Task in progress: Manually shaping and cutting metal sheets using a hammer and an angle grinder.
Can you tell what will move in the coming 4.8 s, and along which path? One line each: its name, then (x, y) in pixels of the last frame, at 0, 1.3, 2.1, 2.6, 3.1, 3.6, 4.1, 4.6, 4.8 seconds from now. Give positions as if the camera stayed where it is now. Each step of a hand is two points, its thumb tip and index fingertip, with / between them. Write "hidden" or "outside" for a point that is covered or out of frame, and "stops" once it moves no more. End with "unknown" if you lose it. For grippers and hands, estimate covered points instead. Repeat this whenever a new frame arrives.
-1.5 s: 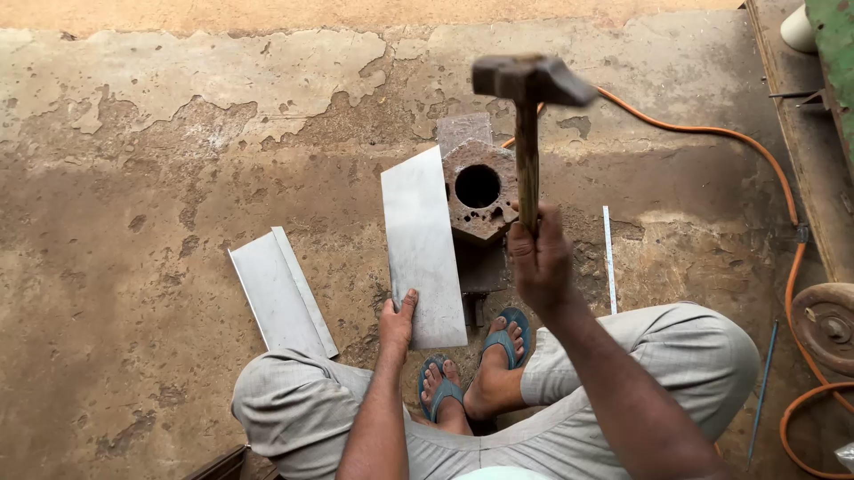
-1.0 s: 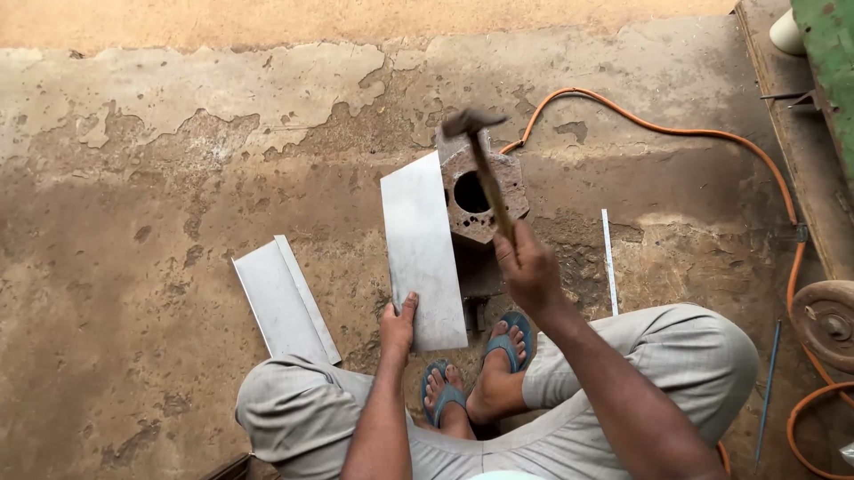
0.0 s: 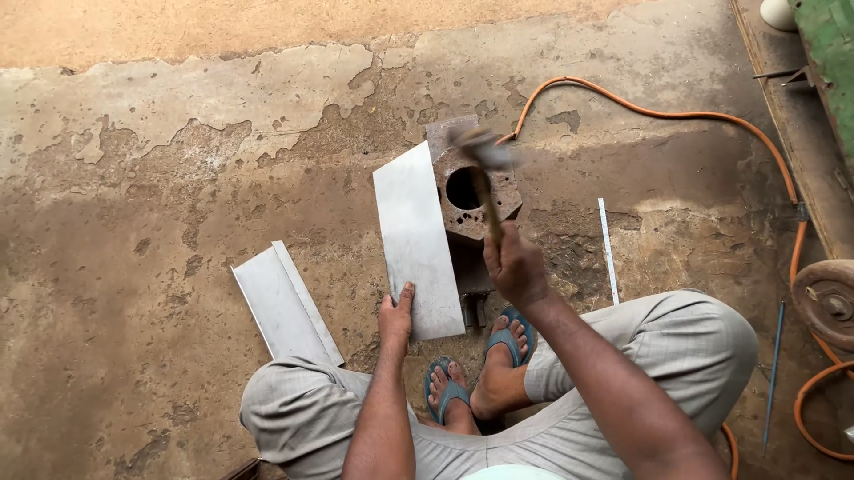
wooden-handled hammer: (487, 197) (482, 244) (482, 249) (485, 244) stops
slant-cut metal sheet: (418, 244) (419, 241) (402, 248) (414, 226) (416, 224) (419, 221) (419, 223) (413, 212) (402, 195)
left hand: (409, 284)/(404, 297) (424, 275)/(407, 278) (392, 274)/(424, 278) (406, 258)/(442, 254) (404, 256)/(438, 255) (407, 252)/(439, 254) (410, 250)/(439, 256) (406, 239)/(431, 252) (396, 225)/(414, 236)
right hand: (488, 237)/(494, 238) (473, 281)/(477, 276) (472, 283)/(475, 276) (476, 280)/(479, 274) stops

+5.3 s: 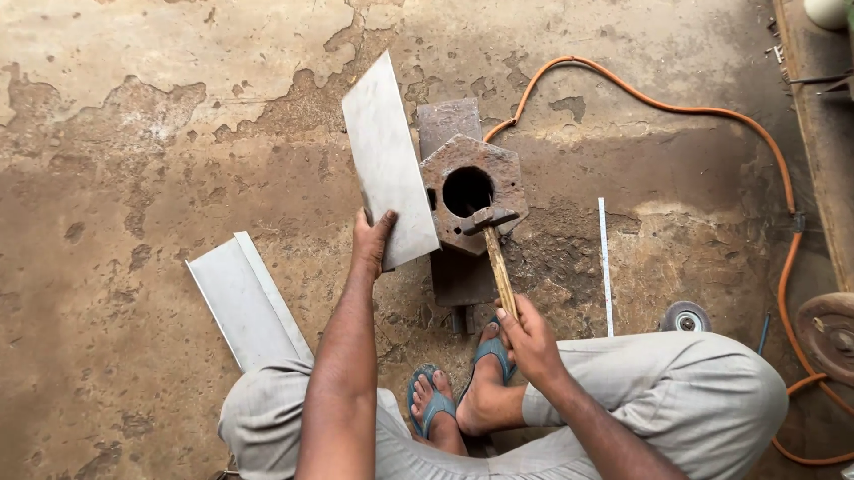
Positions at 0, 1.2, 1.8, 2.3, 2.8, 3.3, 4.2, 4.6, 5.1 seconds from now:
wooden-handled hammer: (498, 261) (490, 227) (483, 222) (536, 186) (500, 182) (479, 194) (511, 156) (467, 200) (492, 220)
slant-cut metal sheet: (390, 164) (398, 157) (398, 170) (399, 174) (397, 181) (398, 186) (395, 194) (397, 195) (401, 190)
left hand: (395, 210)/(375, 206) (404, 208)/(361, 199) (401, 215)/(366, 205) (401, 221)/(358, 212) (398, 226)/(357, 217) (400, 231)/(362, 224) (397, 240)/(358, 231) (397, 239)/(358, 233) (398, 228)/(385, 234)
right hand: (501, 311)/(495, 305) (497, 264)/(506, 263) (496, 263)/(507, 264) (519, 247)/(513, 245) (512, 252)/(510, 259) (498, 245)/(502, 255) (514, 224)/(513, 229) (484, 240)/(492, 248) (498, 261)/(497, 272)

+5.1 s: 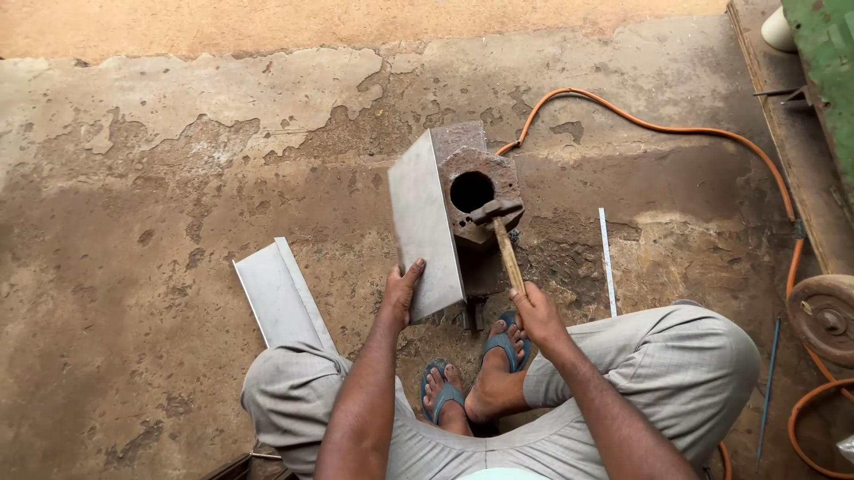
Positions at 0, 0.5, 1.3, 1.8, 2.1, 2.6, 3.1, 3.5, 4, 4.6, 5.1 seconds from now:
wooden-handled hammer: (507, 252) (500, 259) (498, 256) (497, 255) (495, 255) (499, 256) (503, 211) (480, 206) (476, 202) (506, 191) (489, 187)
slant-cut metal sheet: (426, 227) (425, 230) (424, 203) (427, 205) (422, 204) (410, 215) (413, 218) (415, 218) (414, 219) (415, 222) (416, 227)
left hand: (422, 259)/(411, 268) (417, 263)/(440, 278) (413, 229)/(445, 233) (416, 231)/(442, 239) (413, 233)/(432, 250) (409, 250)/(396, 256) (415, 256)/(392, 260) (416, 255)/(389, 259) (416, 253)/(390, 256) (414, 258)/(388, 261) (417, 264)/(389, 265)
right hand: (513, 291)/(513, 301) (498, 304)/(502, 294) (495, 299)/(499, 291) (495, 296)/(497, 290) (494, 296)/(496, 288) (497, 290)/(493, 287) (506, 261)/(506, 252) (491, 248)/(494, 256) (486, 245)/(490, 251) (503, 241)/(503, 244) (494, 232)/(496, 240)

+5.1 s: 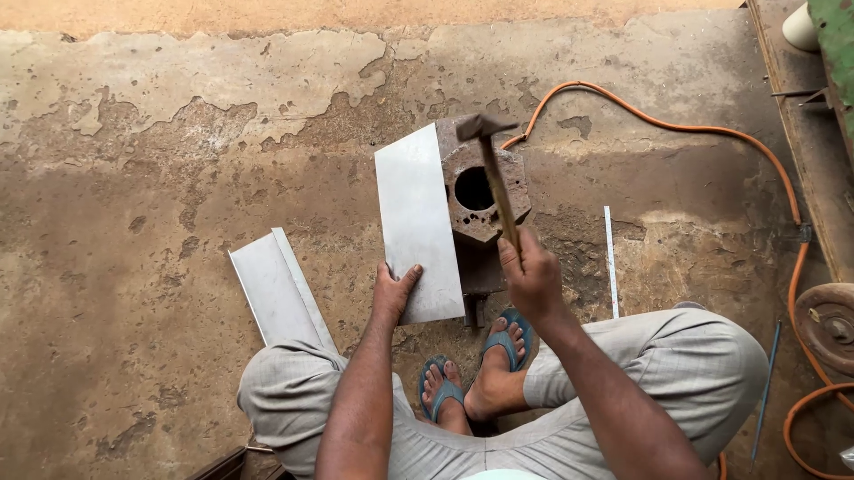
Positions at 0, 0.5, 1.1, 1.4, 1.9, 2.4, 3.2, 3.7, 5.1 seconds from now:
wooden-handled hammer: (499, 191) (483, 191) (479, 188) (498, 175) (492, 224) (496, 234) (495, 237) stops
slant-cut metal sheet: (418, 225) (420, 229) (421, 232) (420, 234) (419, 233) (422, 203) (429, 202) (426, 202) (425, 208)
left hand: (419, 265)/(389, 264) (420, 266)/(391, 268) (419, 269)/(391, 270) (419, 270)/(390, 270) (416, 268)/(395, 269) (409, 226)/(437, 239) (415, 220)/(443, 234) (414, 222)/(441, 236) (413, 229)/(441, 240)
right hand: (503, 240)/(505, 247) (494, 235)/(496, 243) (490, 232)/(494, 235) (495, 219)/(497, 225) (504, 260)/(512, 266) (499, 276)/(505, 281) (494, 278)/(497, 279) stops

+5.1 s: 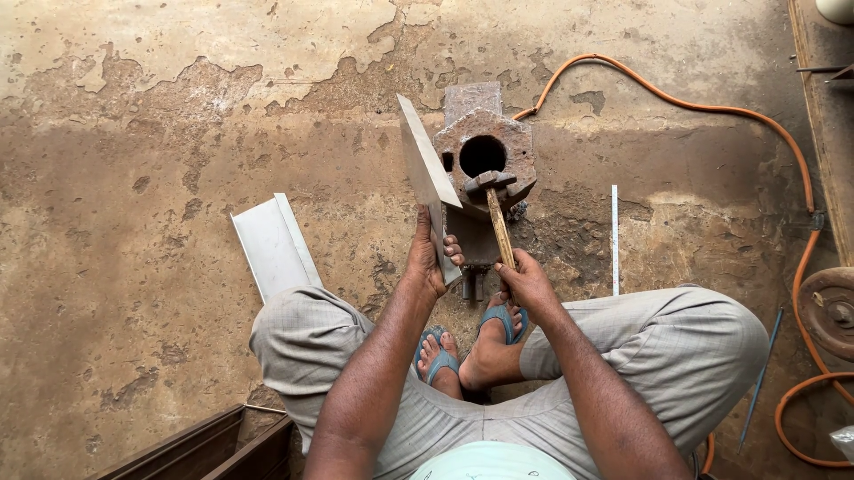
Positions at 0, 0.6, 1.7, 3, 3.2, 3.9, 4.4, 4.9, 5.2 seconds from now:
wooden-handled hammer: (500, 225) (500, 226) (503, 189) (477, 164) (475, 177) (469, 176) (467, 174) (463, 177) (461, 166)
slant-cut metal sheet: (431, 188) (431, 188) (418, 243) (421, 257) stops
left hand: (417, 208)/(446, 221) (418, 211)/(443, 225) (418, 284)/(400, 287) (419, 290)/(399, 297) stops
right hand: (497, 265)/(498, 263) (497, 265)/(497, 264) (503, 236)/(498, 229) (486, 209)/(492, 209) (482, 219)/(488, 216) (480, 214)/(485, 217) (476, 211)/(484, 212) (475, 214)/(485, 214) (474, 207)/(482, 202)

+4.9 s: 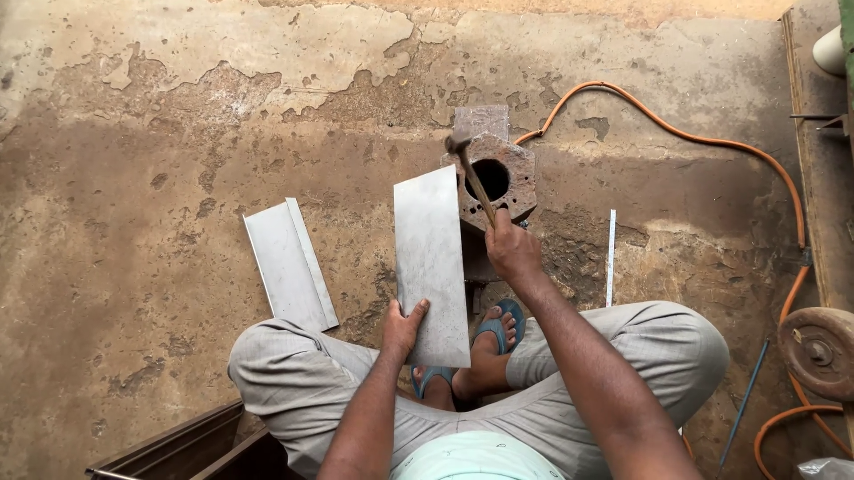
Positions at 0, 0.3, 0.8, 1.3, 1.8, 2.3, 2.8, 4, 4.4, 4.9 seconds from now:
wooden-handled hammer: (478, 188) (477, 178) (483, 184) (482, 191) (486, 186) (489, 186) (494, 168) (492, 206) (498, 240) (508, 232)
slant-cut metal sheet: (432, 268) (433, 268) (435, 267) (434, 267) (435, 264) (433, 258) (432, 260) (430, 257) (440, 250) (449, 249)
left hand: (426, 299)/(406, 305) (426, 298)/(403, 303) (428, 298)/(408, 303) (426, 297)/(407, 302) (428, 295)/(407, 301) (421, 288)/(410, 296) (421, 291)/(412, 298) (420, 288)/(409, 296) (428, 281)/(434, 290) (435, 263)/(473, 276)
right hand: (488, 225)/(498, 226) (488, 218)/(495, 214) (491, 222)/(500, 224) (493, 228)/(501, 228) (494, 228)/(501, 225) (492, 231)/(497, 232) (500, 218)/(501, 222) (498, 245)/(510, 247) (505, 272)/(509, 279) (507, 270)/(509, 279)

